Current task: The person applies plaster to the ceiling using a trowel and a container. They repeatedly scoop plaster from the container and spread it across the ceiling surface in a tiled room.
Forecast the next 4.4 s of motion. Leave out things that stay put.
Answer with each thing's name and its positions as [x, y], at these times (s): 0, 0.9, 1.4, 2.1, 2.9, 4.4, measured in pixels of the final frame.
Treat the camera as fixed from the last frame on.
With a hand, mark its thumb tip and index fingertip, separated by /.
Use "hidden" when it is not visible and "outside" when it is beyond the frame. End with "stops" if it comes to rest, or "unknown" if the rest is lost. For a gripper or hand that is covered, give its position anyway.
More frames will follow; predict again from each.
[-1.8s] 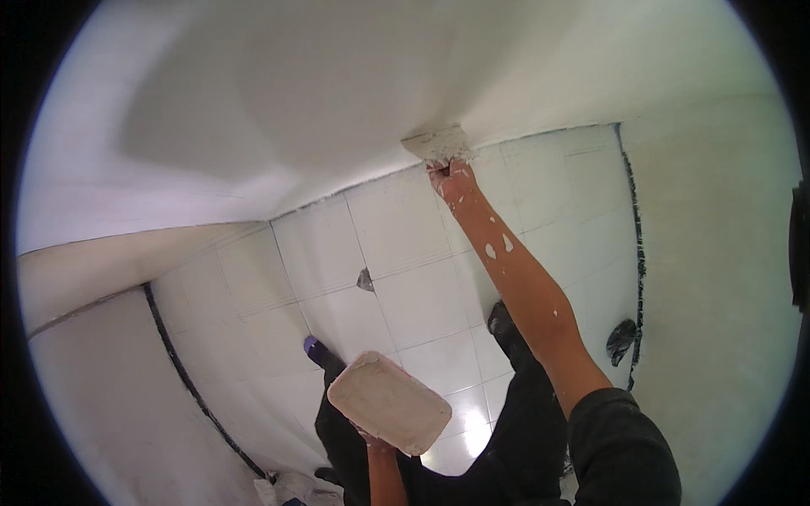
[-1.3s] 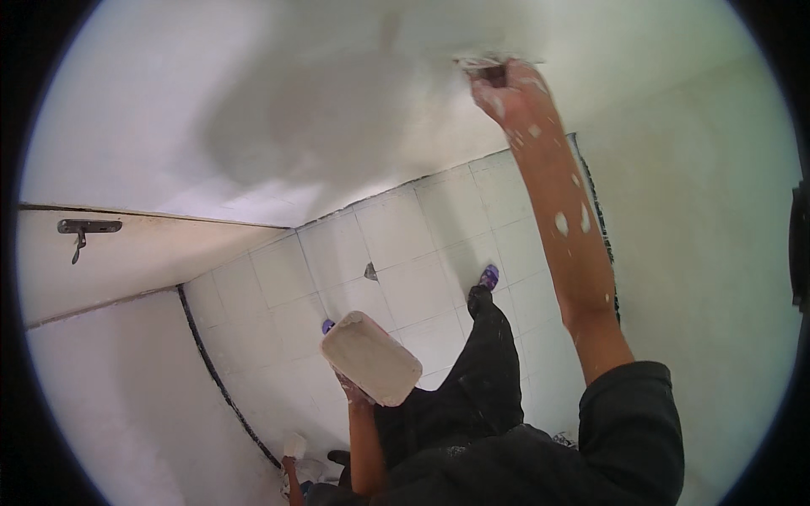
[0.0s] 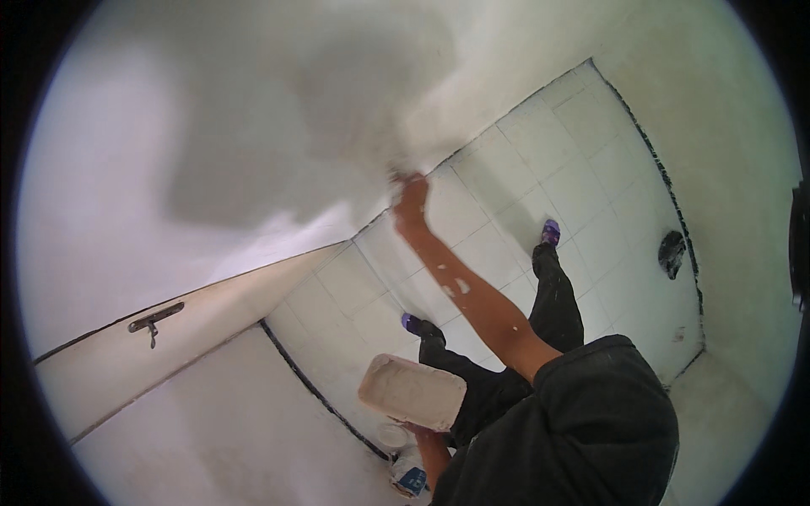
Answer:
plaster-covered trowel: [400, 175] [341, 178] [569, 350] [466, 424] [426, 451] [457, 428]
pink rectangular plaster tub: hidden hidden [421, 351] [452, 382] [429, 396] [456, 392]
right hand: [402, 166]/[399, 161] [354, 176]/[351, 149] [593, 387]/[620, 316] [487, 440]/[479, 409] [451, 465]/[437, 443] [477, 441]/[474, 420]

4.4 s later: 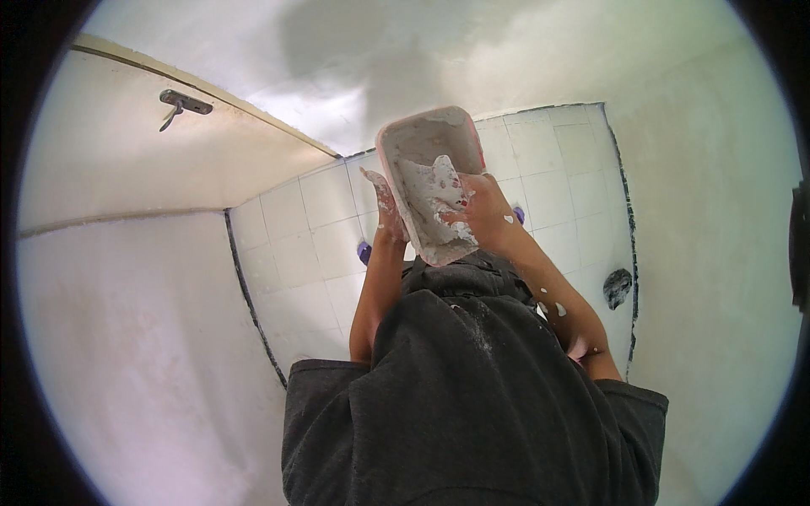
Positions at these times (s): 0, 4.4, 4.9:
plaster-covered trowel: [432, 190] [443, 120] [444, 74]
right hand: [442, 213]/[446, 186] [449, 124]/[450, 122] [452, 76]/[448, 73]

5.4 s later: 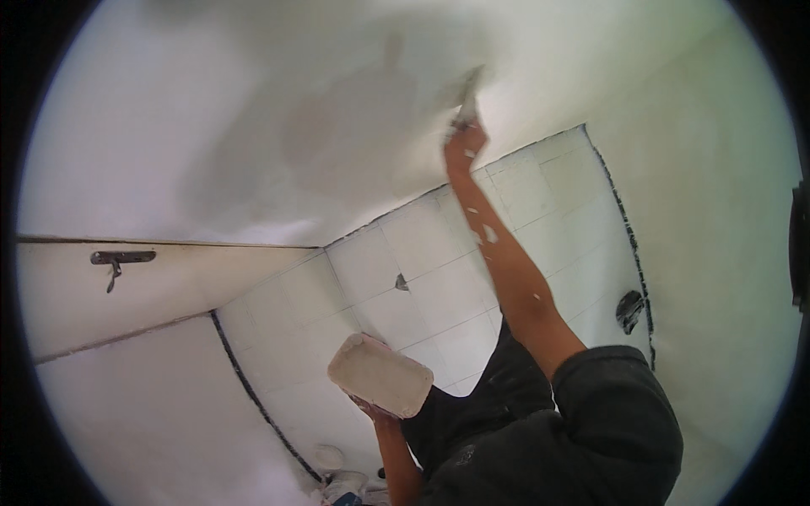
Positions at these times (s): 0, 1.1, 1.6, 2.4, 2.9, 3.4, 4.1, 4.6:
plaster-covered trowel: [467, 99] [490, 191] [529, 334] [568, 337] [571, 318] [619, 300] [520, 436] [405, 434]
pink rectangular plaster tub: [380, 376] [376, 367] [409, 356] [436, 399] [451, 389] [426, 387] [403, 392] [376, 391]
left hand: [347, 384]/[358, 355] [335, 391]/[347, 340] [356, 390]/[356, 335] [349, 440]/[371, 364] [382, 429]/[404, 353] [351, 433]/[355, 363] [346, 436]/[328, 375] [320, 430]/[326, 370]
right hand: [462, 120]/[461, 115] [532, 232]/[519, 207] [570, 345]/[557, 327] [571, 397]/[596, 347] [579, 361]/[588, 327] [641, 336]/[634, 301] [549, 443]/[564, 413] [435, 446]/[413, 423]

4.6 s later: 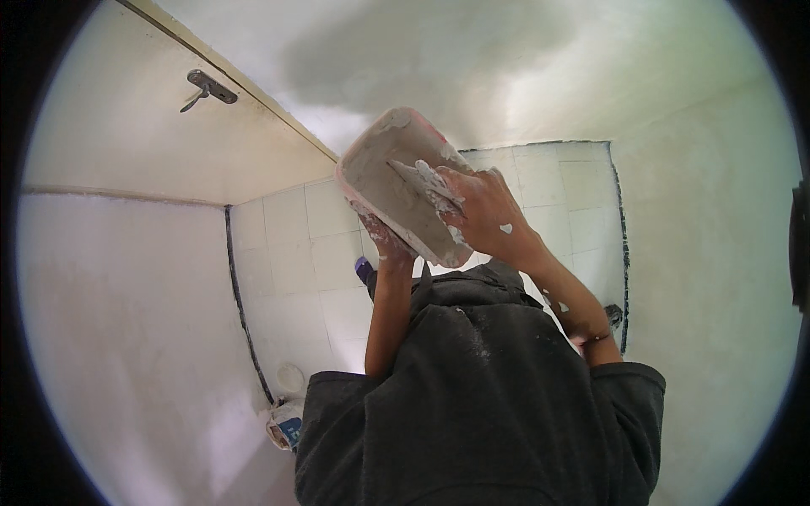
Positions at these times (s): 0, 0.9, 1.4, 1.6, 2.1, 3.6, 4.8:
plaster-covered trowel: [428, 186] [467, 200] [492, 195] [481, 178] [450, 164] [486, 55] [447, 124]
pink rectangular plaster tub: [404, 187] [452, 196] [441, 200] [414, 226] [403, 272] [395, 257] [394, 270]
left hand: [351, 206]/[371, 170] [417, 197]/[431, 179] [409, 190]/[424, 187] [389, 226]/[407, 216] [390, 261]/[402, 257] [365, 254]/[380, 244] [368, 266]/[380, 254]
right hand: [444, 209]/[437, 172] [486, 199]/[489, 176] [516, 191]/[512, 184] [496, 183]/[495, 178] [458, 171]/[457, 168] [487, 53]/[482, 48] [456, 128]/[453, 125]

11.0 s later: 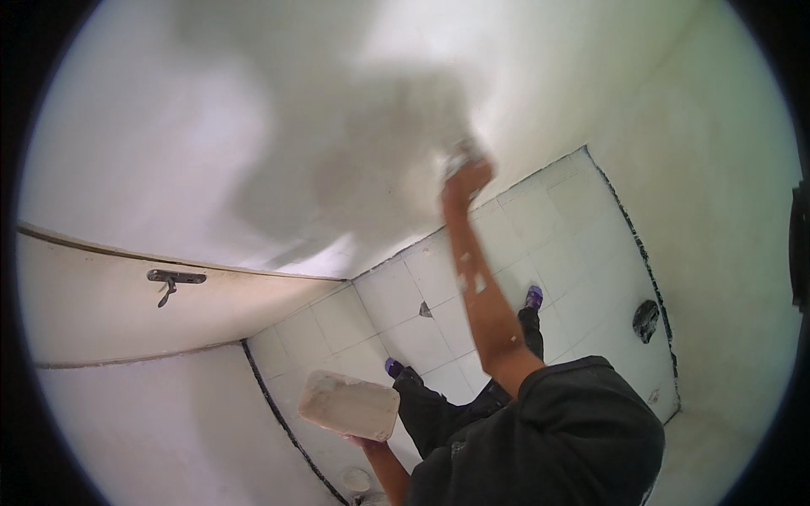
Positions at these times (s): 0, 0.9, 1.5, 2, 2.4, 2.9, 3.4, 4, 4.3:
plaster-covered trowel: [462, 154] [490, 117] [357, 176] [427, 136] [369, 187] [401, 154] [432, 151] [398, 184] [407, 221]
pink rectangular plaster tub: hidden hidden hidden hidden hidden hidden [303, 434] [312, 411] [344, 400]
right hand: [452, 145]/[453, 143] [491, 136]/[489, 131] [351, 194]/[354, 185] [434, 156]/[440, 140] [364, 199]/[366, 176] [390, 185]/[395, 173] [432, 171]/[438, 155] [392, 207]/[392, 206] [403, 231]/[406, 225]

